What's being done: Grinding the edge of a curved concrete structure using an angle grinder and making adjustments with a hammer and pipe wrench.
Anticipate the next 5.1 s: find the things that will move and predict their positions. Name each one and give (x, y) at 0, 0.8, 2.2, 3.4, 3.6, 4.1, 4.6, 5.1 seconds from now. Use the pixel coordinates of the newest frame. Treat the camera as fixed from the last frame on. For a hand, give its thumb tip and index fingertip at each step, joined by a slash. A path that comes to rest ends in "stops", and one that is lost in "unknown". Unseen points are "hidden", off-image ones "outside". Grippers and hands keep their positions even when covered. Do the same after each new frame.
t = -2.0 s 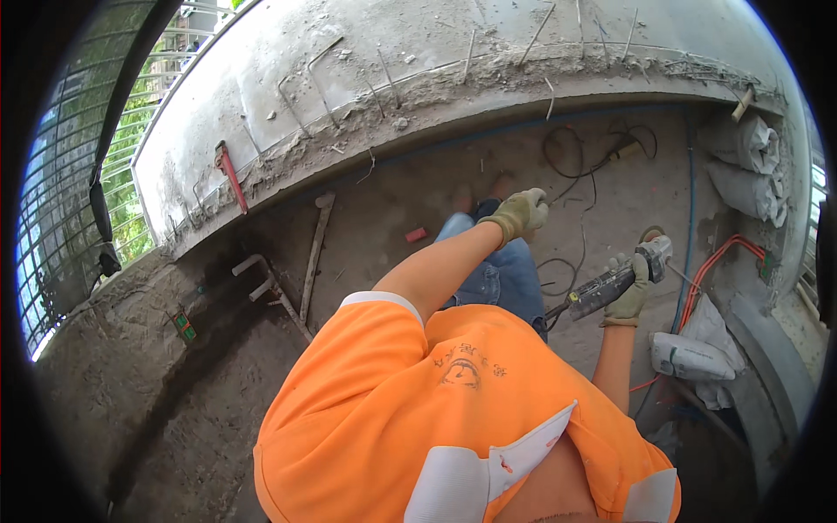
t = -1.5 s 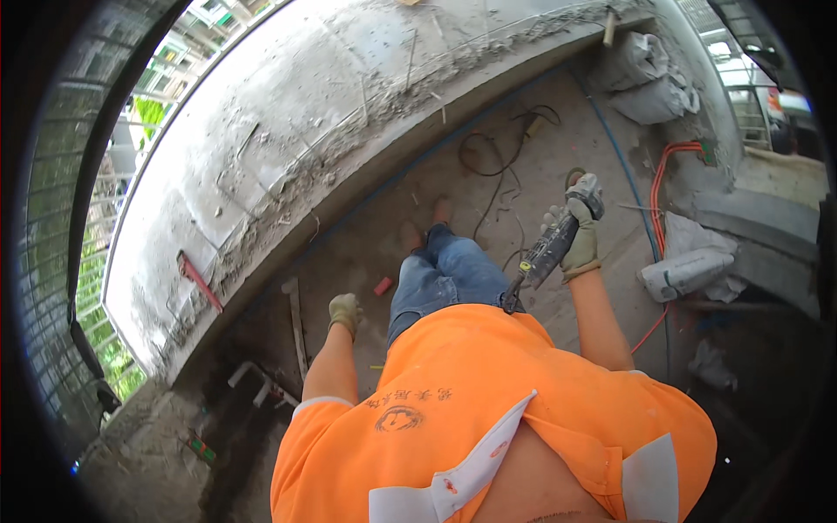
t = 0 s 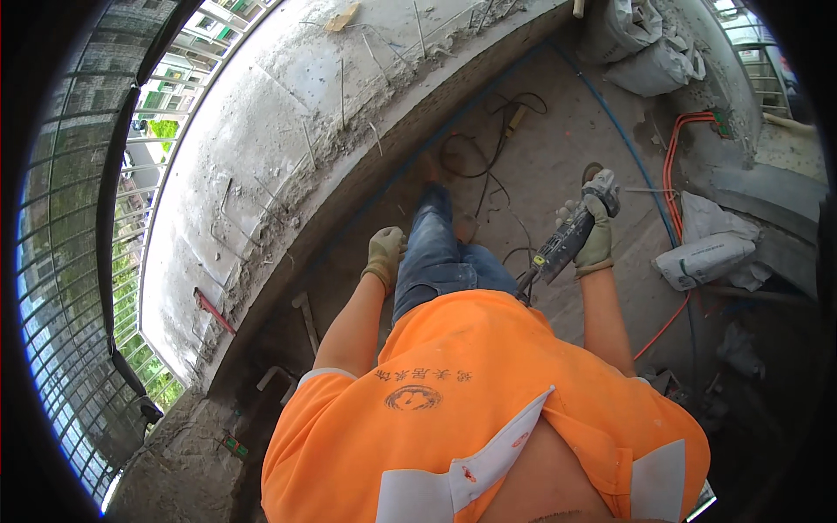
angle grinder: (573, 233) (442, 108) (438, 100) (435, 94) stops
round cutting disc: (594, 175) (433, 69) stops
left hand: (401, 231)/(404, 230) (458, 142)/(449, 144) (448, 135)/(438, 132) (445, 132)/(439, 128) stops
right hand: (592, 199)/(582, 198) (431, 93)/(433, 100) (424, 90)/(434, 95) (422, 86)/(431, 89) (422, 88)/(433, 91) (420, 92)/(432, 98) (420, 87)/(430, 91) (421, 84)/(431, 90)

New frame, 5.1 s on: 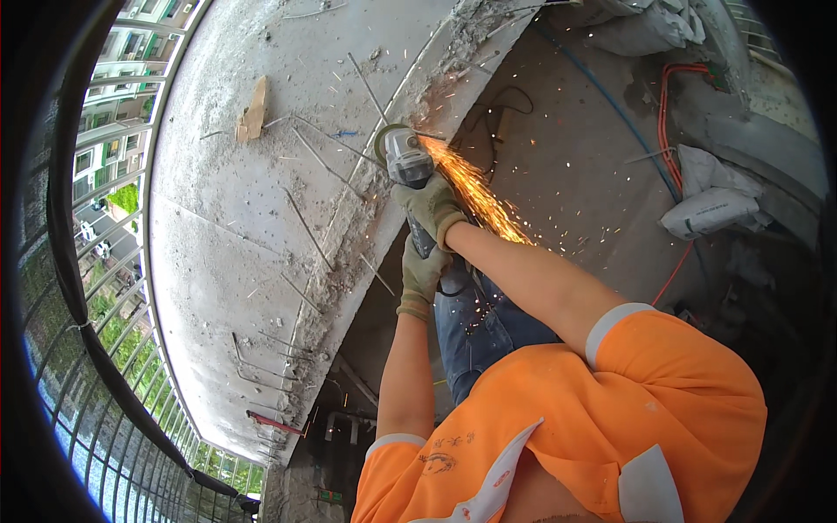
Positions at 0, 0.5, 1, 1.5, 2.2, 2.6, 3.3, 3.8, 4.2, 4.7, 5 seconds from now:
angle grinder: (415, 190) (408, 197) (409, 202) (466, 208) (580, 227) (607, 288) (671, 343) (664, 316) (652, 316) (659, 312) (670, 312)
black power cord: hidden hidden hidden hidden hidden hidden hidden hidden hidden (616, 304) (625, 278)
left hand: (446, 244)/(436, 234) (442, 245)/(430, 235) (445, 251)/(429, 240) (488, 274)/(443, 242) (537, 313)/(554, 270) (556, 352)/(579, 329) (651, 381)/(637, 380) (638, 353)/(643, 325) (626, 340)/(647, 317) (613, 291)/(623, 283) (565, 217)/(574, 200)
right hand: (395, 188)/(406, 179) (390, 195)/(402, 190) (389, 201)/(406, 189) (449, 207)/(454, 203) (581, 199)/(565, 194) (621, 257)/(603, 253) (690, 330)/(677, 308) (672, 301)/(660, 295) (651, 292)/(645, 295) (678, 306)/(670, 299) (686, 309)/(678, 303)

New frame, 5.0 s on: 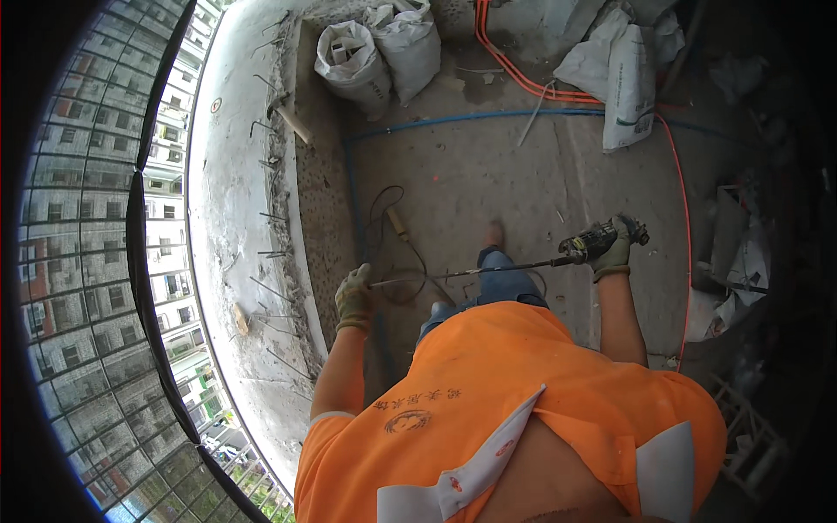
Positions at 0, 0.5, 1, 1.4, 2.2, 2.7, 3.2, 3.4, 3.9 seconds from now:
angle grinder: (602, 239) (611, 184) (568, 133) (509, 76) (428, 40) (412, 49) (389, 54) (394, 53) (421, 59)
round cutting disc: (216, 106) (216, 106) (216, 106) (216, 106) (216, 106) (215, 111) (223, 122) (230, 122) (242, 76)
black power cord: (464, 273) (478, 234) (460, 179) (412, 124) (392, 87) (372, 109) (348, 101) hidden hidden
left hand: (365, 281)/(366, 266) (386, 249)/(380, 246) (395, 214)/(394, 216) (344, 160)/(332, 157) (237, 123)/(220, 138) (224, 109)/(205, 123) (228, 125)/(215, 130) (241, 125)/(230, 130) (237, 87)/(239, 85)
right hand: (617, 218)/(605, 221) (620, 161)/(607, 168) (572, 107)/(563, 115) (515, 53)/(505, 57) (424, 22)/(422, 33) (406, 35)/(417, 48) (390, 42)/(393, 53) (396, 41)/(395, 53) (422, 47)/(419, 59)

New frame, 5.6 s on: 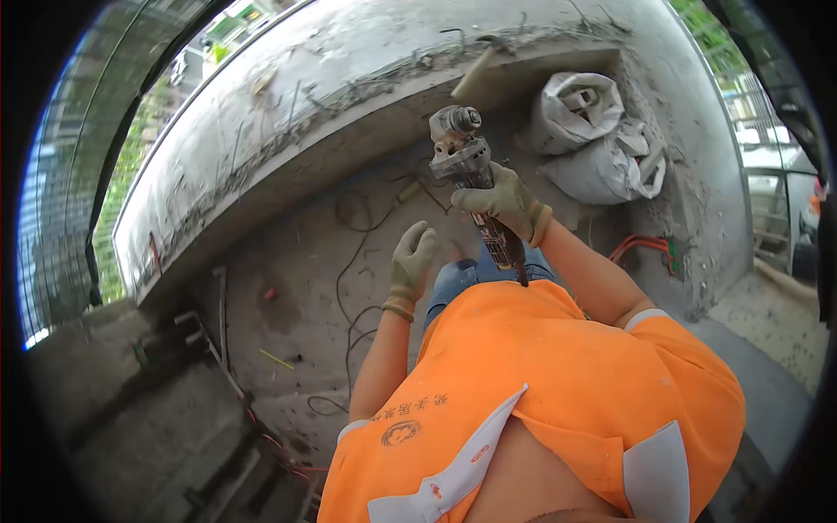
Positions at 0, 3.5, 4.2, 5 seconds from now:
angle grinder: (479, 190) (479, 489) (418, 449) (423, 448)
black power cord: (351, 314) (397, 433) (401, 370) (354, 337)
left hand: (426, 234)/(423, 223) (483, 487)/(477, 481) (451, 436)/(455, 436) (451, 441)/(453, 442)
right hand: (461, 200)/(459, 188) (404, 483)/(407, 483) (425, 443)/(425, 438) (424, 411)/(423, 408)

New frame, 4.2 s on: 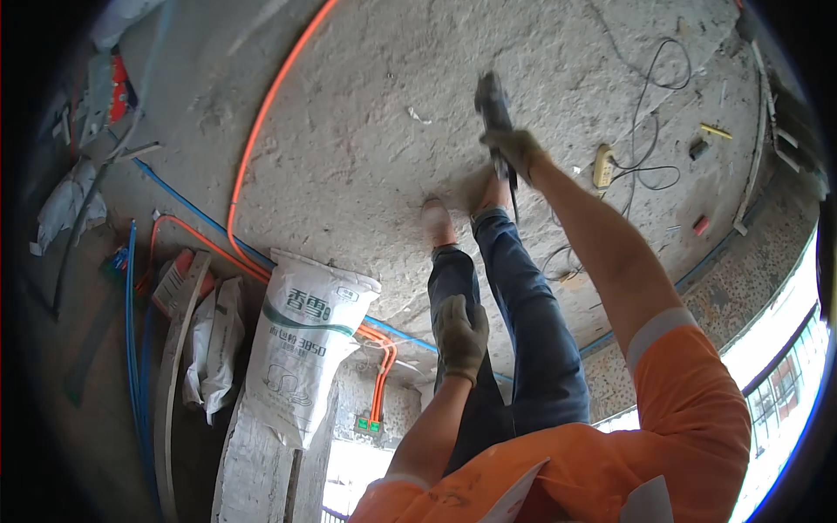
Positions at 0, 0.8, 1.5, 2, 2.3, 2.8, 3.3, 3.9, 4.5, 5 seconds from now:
angle grinder: (497, 124) (463, 78) (463, 78) (463, 78) (463, 78) hidden hidden hidden hidden hidden
wooden-handled claw hammer: hidden hidden hidden (548, 451) (548, 451) (548, 451) (538, 443) (533, 452) (599, 461) (634, 445)
black power cord: (565, 259) (619, 253) stops
left hand: (479, 311)/(464, 301) (474, 307)/(462, 293) (319, 289)/(310, 288) (500, 343)/(491, 342) (565, 344)/(556, 344) (647, 386)/(645, 377) (618, 418)/(617, 414) (624, 417)/(621, 418) (669, 377)/(667, 375) (672, 374)/(668, 368)
right hand: (483, 139)/(487, 148) (497, 159)/(499, 156) (466, 430)/(463, 429) (478, 432)/(474, 429) (488, 432)/(486, 430) (513, 431)/(512, 429) (537, 427)/(526, 417) (525, 433)/(524, 432) (586, 444)/(589, 440) (629, 425)/(632, 422)

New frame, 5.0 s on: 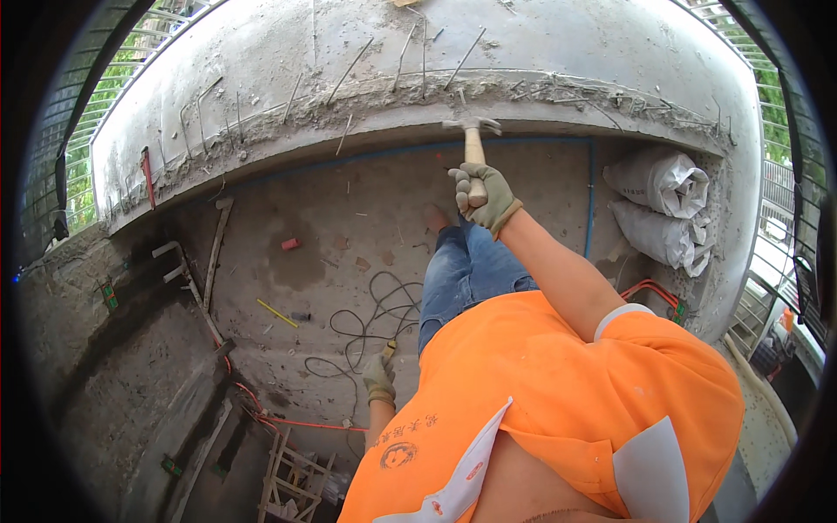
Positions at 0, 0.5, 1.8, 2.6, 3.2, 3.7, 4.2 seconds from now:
wooden-handled claw hammer: (475, 157) (498, 125) (475, 101) (525, 43) (530, 28) (524, 9) (515, 29)
flat scrap of wood: (407, 3) (407, 3) (407, 3) (407, 3) outside outside (475, 180)
left hand: (376, 354)/(380, 354) (371, 294)/(373, 293) (393, 321)/(397, 320) (386, 247)/(390, 248) (418, 17)/outside outside (472, 186)/(461, 167)
right hand: (467, 164)/(457, 169) (493, 165)/(491, 168) (485, 139)/(486, 140) (525, 91)/(524, 91) (553, 85)/(553, 84) (548, 72)/(549, 76) (533, 66)/(538, 75)

